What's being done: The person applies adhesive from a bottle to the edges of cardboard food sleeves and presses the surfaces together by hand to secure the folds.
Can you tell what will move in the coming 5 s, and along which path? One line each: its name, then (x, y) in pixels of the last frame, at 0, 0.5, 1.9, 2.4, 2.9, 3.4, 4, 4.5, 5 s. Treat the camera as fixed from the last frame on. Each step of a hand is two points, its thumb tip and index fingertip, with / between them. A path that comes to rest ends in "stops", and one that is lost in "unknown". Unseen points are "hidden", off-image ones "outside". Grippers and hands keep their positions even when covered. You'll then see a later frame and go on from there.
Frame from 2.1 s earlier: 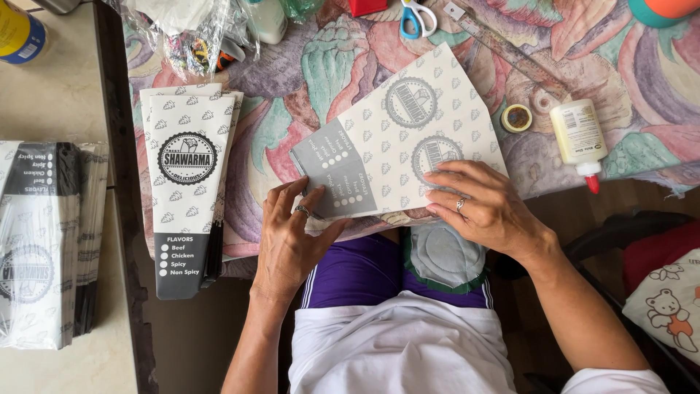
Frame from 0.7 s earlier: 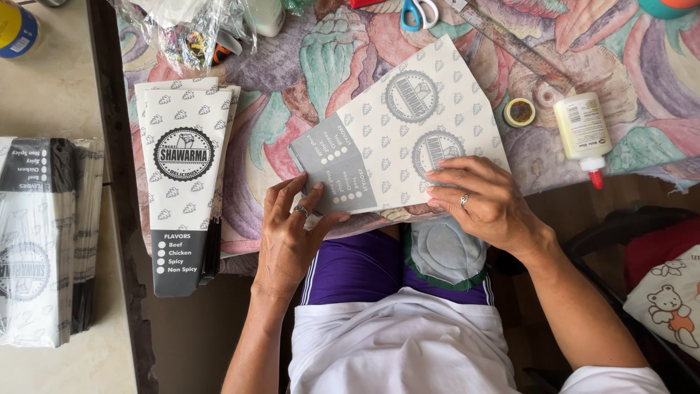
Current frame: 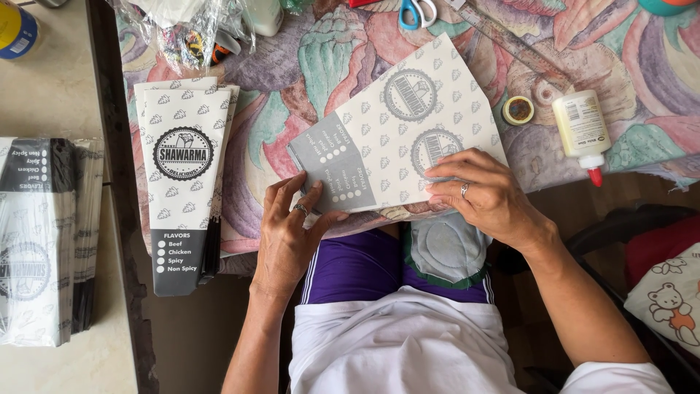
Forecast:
right hand: (429, 194)/(428, 191) (431, 192)/(428, 190) (414, 195)/(415, 194) (414, 198)/(415, 193) (411, 191)/(417, 193) (410, 198)/(416, 193) (412, 182)/(416, 184) (412, 186)/(415, 186) (411, 193)/(414, 192)

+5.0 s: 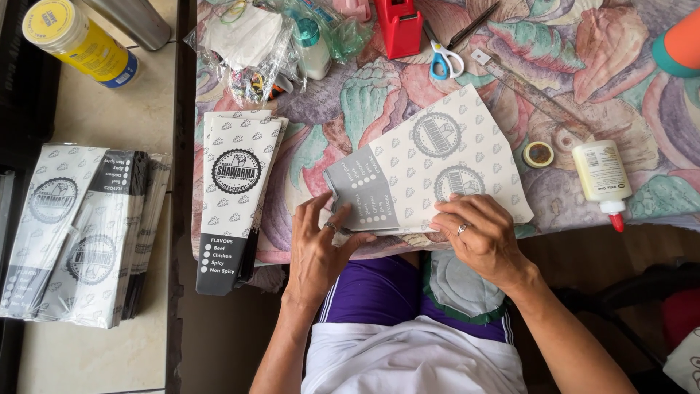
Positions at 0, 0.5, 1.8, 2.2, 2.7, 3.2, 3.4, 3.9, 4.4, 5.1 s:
left hand: (373, 234)/(348, 204) (362, 228)/(363, 224) (365, 232)/(353, 212) (358, 229)/(349, 212) (370, 233)/(359, 228) (367, 221)/(358, 228) (367, 221)/(357, 229) (367, 221)/(356, 228) (360, 221)/(358, 225) (390, 247)/(408, 223)
right hand: (432, 222)/(435, 221) (428, 227)/(432, 221) (400, 217)/(400, 218) (399, 217)/(399, 218) (403, 221)/(405, 222) (401, 209)/(406, 215) (402, 210)/(403, 215) (404, 214)/(404, 217) (407, 216)/(409, 220) (436, 217)/(441, 217)

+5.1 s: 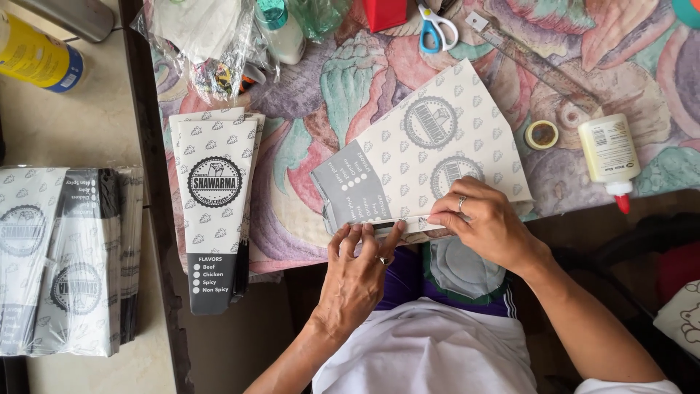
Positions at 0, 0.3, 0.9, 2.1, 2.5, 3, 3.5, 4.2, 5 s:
small yellowish tape roll: (541, 135) (541, 135) (541, 135) (541, 135) (541, 135) (541, 135) (541, 135) (476, 213) (479, 212)
left hand: (383, 248)/(400, 224) (399, 256)/(403, 224) (387, 250)/(431, 218) (376, 234)/(459, 214) (383, 231)/(463, 214) (371, 236)/(462, 214) (373, 239)/(460, 212) (389, 231)/(461, 209) (391, 230)/(460, 208)
right hand: (430, 215)/(436, 214) (427, 217)/(434, 212) (457, 211)/(465, 211) (475, 210)/(485, 207) (481, 213)/(499, 206) (493, 204)/(500, 203) (524, 202)/(522, 190) (473, 230)/(478, 209) (469, 228)/(476, 207)

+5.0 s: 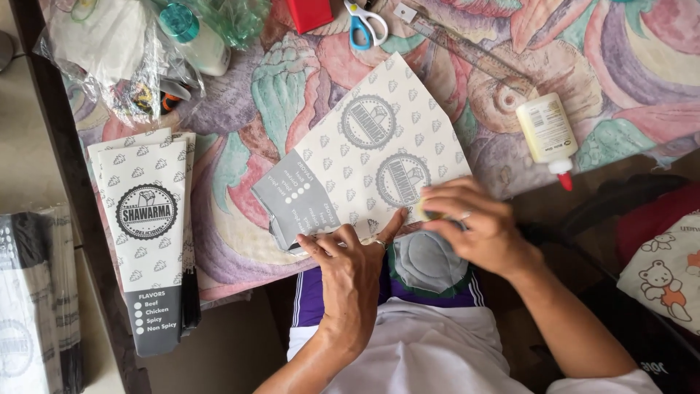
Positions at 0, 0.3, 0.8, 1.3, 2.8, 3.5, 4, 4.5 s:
small yellowish tape roll: (429, 209) (471, 198) (375, 220) (473, 195) (294, 239) (264, 239) (243, 238) (243, 238)
left hand: (342, 239)/(406, 209) (341, 238)/(408, 208) (337, 251)/(353, 224) (334, 252)/(354, 226) (318, 247)/(308, 235) (255, 245)/(246, 228) (299, 244)/(301, 253) (311, 227)/(310, 225)
right hand: (420, 227)/(422, 205) (462, 208)/(467, 191) (372, 235)/(370, 219) (468, 214)/(471, 194) (381, 229)/(377, 225) (378, 232)/(375, 222) (377, 233)/(371, 219) (374, 218)/(374, 217)

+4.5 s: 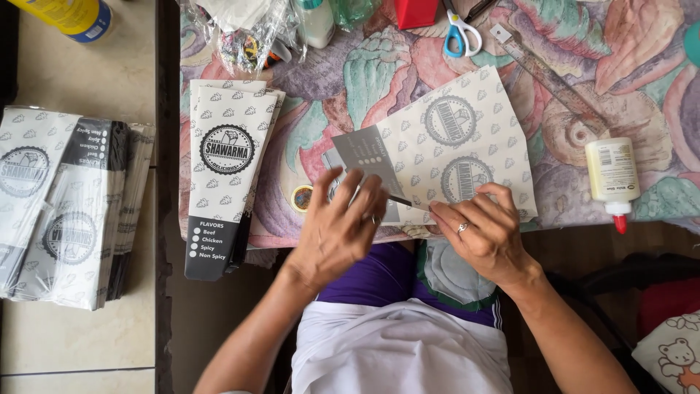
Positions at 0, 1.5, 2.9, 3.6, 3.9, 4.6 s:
printed shawarma cardboard sleeve: (440, 160) (425, 159) (437, 181) stops
left hand: (380, 198)/(381, 195) (416, 228)/(398, 194) (371, 193)/(374, 194) (375, 195)/(379, 196) (372, 200)/(376, 201) (382, 192)/(385, 197)
right hand: (433, 209)/(434, 207) (431, 120)/(431, 118) (479, 202)/(478, 205) (496, 206)/(493, 203) (499, 198)/(500, 204) (508, 206)/(505, 207)

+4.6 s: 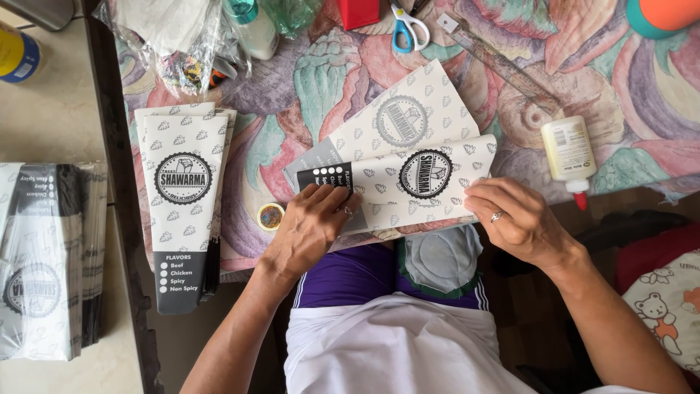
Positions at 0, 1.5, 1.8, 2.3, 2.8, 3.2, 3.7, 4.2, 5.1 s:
left hand: (345, 201)/(349, 205) (403, 231)/(399, 209) (389, 235)/(399, 215) (387, 234)/(406, 205) (378, 228)/(402, 197) (380, 231)/(403, 197) (397, 233)/(405, 198) (388, 227)/(404, 199) (377, 233)/(402, 205)
right hand: (470, 199)/(467, 201) (271, 233)/(259, 225) (334, 203)/(315, 204) (315, 186)/(301, 174) (446, 166)/(437, 159) (348, 177)/(342, 176) (436, 149)/(425, 146) (295, 190)/(290, 187) (303, 198)/(294, 195)

